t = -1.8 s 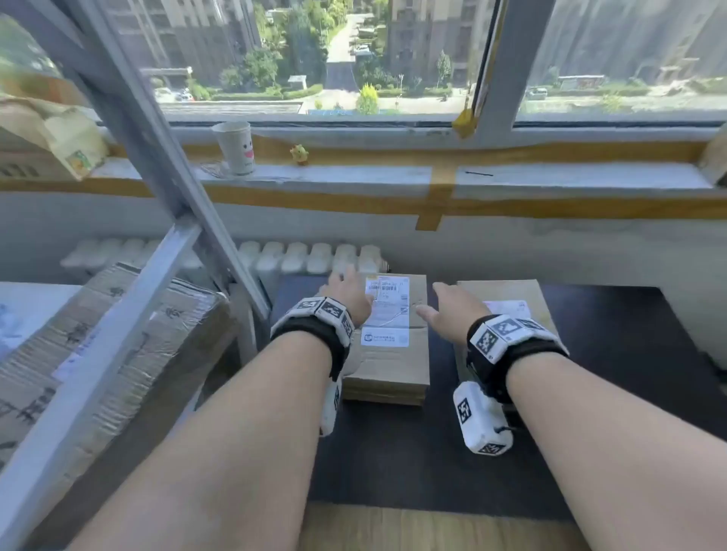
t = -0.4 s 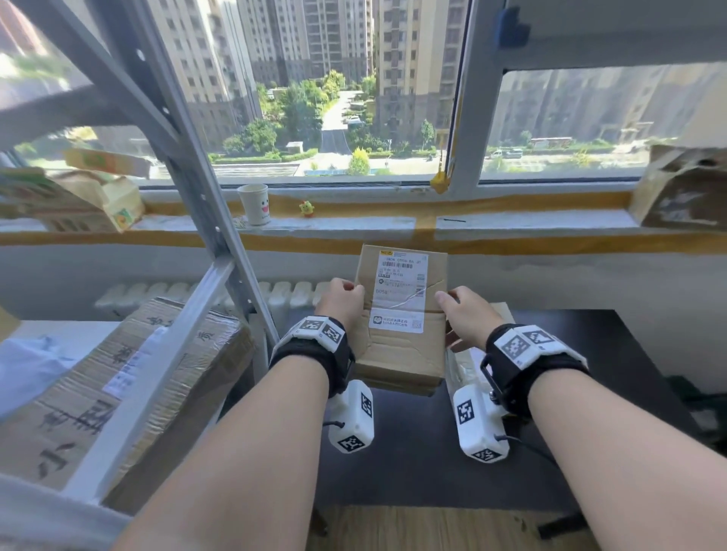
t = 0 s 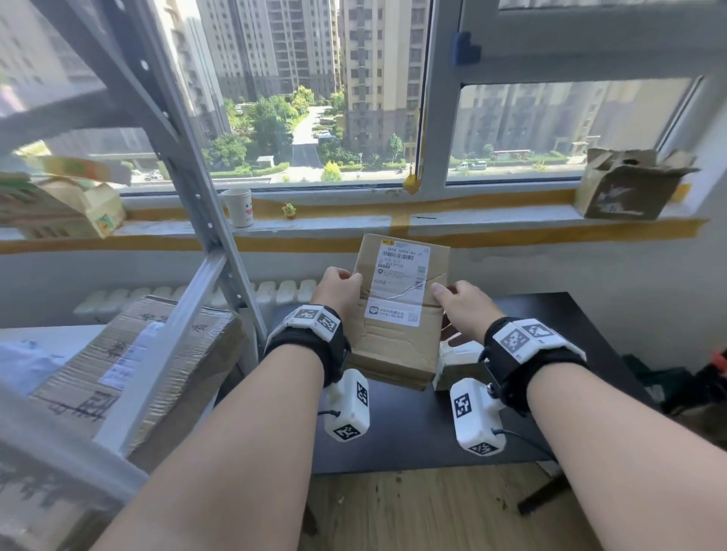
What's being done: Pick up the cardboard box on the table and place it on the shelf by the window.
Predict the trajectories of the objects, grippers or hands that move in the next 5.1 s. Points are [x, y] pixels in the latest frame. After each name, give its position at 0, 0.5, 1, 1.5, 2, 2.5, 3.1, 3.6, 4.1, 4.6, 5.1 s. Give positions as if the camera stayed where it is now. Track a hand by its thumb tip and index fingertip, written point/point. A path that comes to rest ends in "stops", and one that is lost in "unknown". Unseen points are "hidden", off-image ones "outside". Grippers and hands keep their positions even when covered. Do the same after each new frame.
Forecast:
brown cardboard box with white and yellow label: [398, 309] [360, 481] outside hidden hidden hidden hidden hidden hidden outside hidden
left hand: [359, 274]/[352, 277] [296, 371]/[287, 379] outside unknown
right hand: [430, 282]/[436, 301] [396, 391]/[418, 418] outside unknown

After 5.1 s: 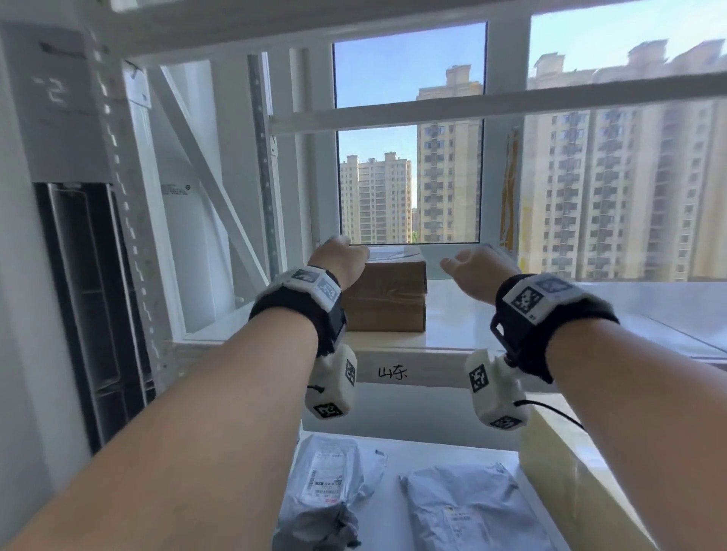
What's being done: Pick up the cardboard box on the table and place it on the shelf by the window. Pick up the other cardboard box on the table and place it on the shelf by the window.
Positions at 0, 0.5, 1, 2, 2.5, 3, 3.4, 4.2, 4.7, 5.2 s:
left hand: [368, 252]/[362, 255] [514, 328]/[514, 298] outside unknown
right hand: [446, 255]/[458, 272] [584, 326]/[584, 310] outside unknown

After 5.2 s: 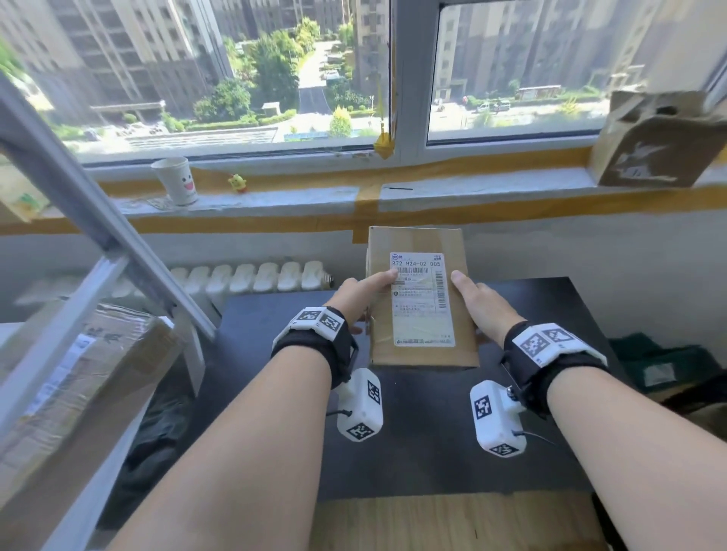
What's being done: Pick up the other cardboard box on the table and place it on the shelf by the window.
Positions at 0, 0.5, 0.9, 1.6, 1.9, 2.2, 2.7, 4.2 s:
taped cardboard box with white shipping label: [420, 298] [393, 311] [388, 338] outside outside hidden hidden hidden
left hand: [400, 266]/[379, 289] [359, 274]/[356, 292] [345, 294]/[354, 320] outside outside unknown
right hand: [451, 266]/[452, 296] [433, 285]/[414, 317] [430, 318]/[406, 357] outside outside unknown

